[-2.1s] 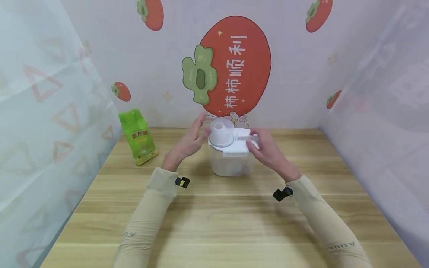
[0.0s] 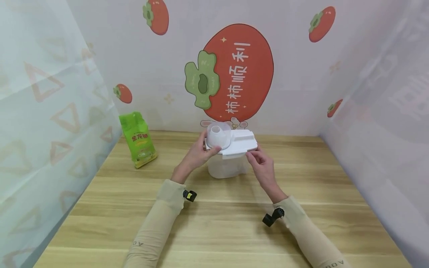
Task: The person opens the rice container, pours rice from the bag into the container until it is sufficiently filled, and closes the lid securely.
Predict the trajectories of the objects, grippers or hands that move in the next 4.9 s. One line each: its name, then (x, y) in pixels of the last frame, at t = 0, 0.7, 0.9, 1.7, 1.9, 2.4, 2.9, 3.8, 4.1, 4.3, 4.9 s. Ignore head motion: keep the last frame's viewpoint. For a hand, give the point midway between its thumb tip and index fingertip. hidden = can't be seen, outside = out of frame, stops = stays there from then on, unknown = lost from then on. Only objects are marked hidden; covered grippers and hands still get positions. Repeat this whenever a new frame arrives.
left hand: (217, 137) (217, 138) (217, 139) (218, 139) (218, 139) (218, 139) (218, 139) (212, 142) (211, 142) (210, 142) (208, 137)
right hand: (248, 154) (247, 155) (247, 155) (247, 156) (247, 156) (247, 156) (249, 157) (259, 140) (255, 141) (254, 142) (252, 144)

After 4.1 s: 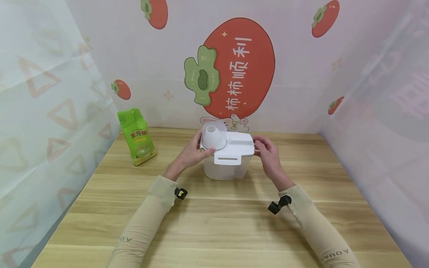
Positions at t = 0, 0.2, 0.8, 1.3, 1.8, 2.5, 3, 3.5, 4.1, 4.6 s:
left hand: (211, 140) (210, 139) (208, 134) (206, 132) (205, 131) (209, 133) (210, 137) (214, 142) (217, 145) (221, 148)
right hand: (255, 139) (255, 140) (253, 142) (249, 146) (245, 149) (245, 152) (245, 154) (245, 153) (245, 149) (243, 150)

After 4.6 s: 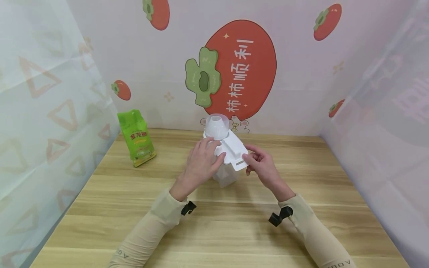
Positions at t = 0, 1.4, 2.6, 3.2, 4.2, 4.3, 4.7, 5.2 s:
clear plastic rice container: (225, 174) (222, 183) stops
white lid with measuring cup: (226, 144) (225, 149) (230, 152) stops
left hand: (222, 150) (230, 154) (226, 159) stops

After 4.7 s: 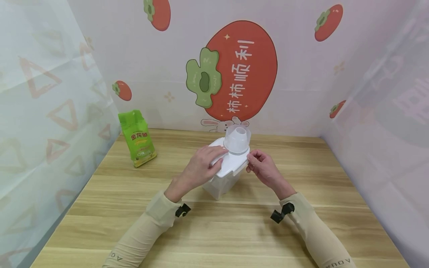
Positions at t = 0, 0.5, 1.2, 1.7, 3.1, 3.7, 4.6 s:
clear plastic rice container: (221, 185) (222, 185) (221, 184) (221, 182) (219, 177) stops
left hand: (225, 157) (226, 157) (219, 151) (217, 150) (213, 142) (213, 142) (208, 140)

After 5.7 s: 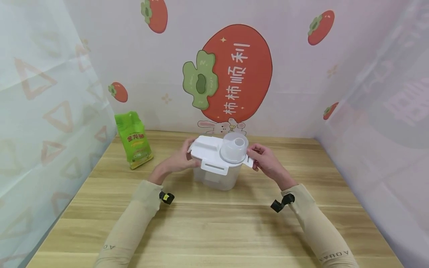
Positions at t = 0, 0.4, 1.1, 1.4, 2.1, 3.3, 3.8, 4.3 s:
clear plastic rice container: (217, 178) (219, 180) (220, 183) (220, 183) (220, 183) (222, 174) (223, 170) (223, 170)
white lid with measuring cup: (220, 152) (223, 154) (224, 157) (224, 157) (224, 157) (238, 147) (256, 144) (266, 143)
left hand: (201, 150) (204, 154) (211, 162) (211, 164) (212, 164) (208, 164) stops
right hand: (247, 153) (251, 151) (249, 138) (238, 147) (238, 147) (258, 134) (276, 131) (283, 132)

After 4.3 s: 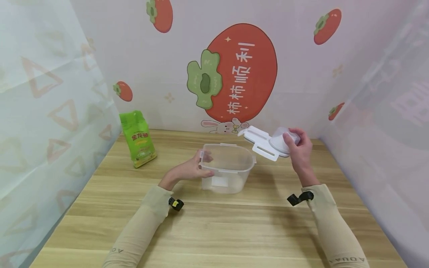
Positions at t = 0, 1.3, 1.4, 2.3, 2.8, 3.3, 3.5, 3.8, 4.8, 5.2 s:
white lid with measuring cup: (270, 143) (279, 152) stops
left hand: (211, 164) (211, 164) (212, 165) (212, 164) (212, 162) (204, 156) (199, 154) (195, 153) (146, 146) (135, 149)
right hand: (288, 132) (292, 142) (293, 143) (289, 150) (283, 144) (254, 158) (251, 161) (247, 163) (240, 162) (238, 162)

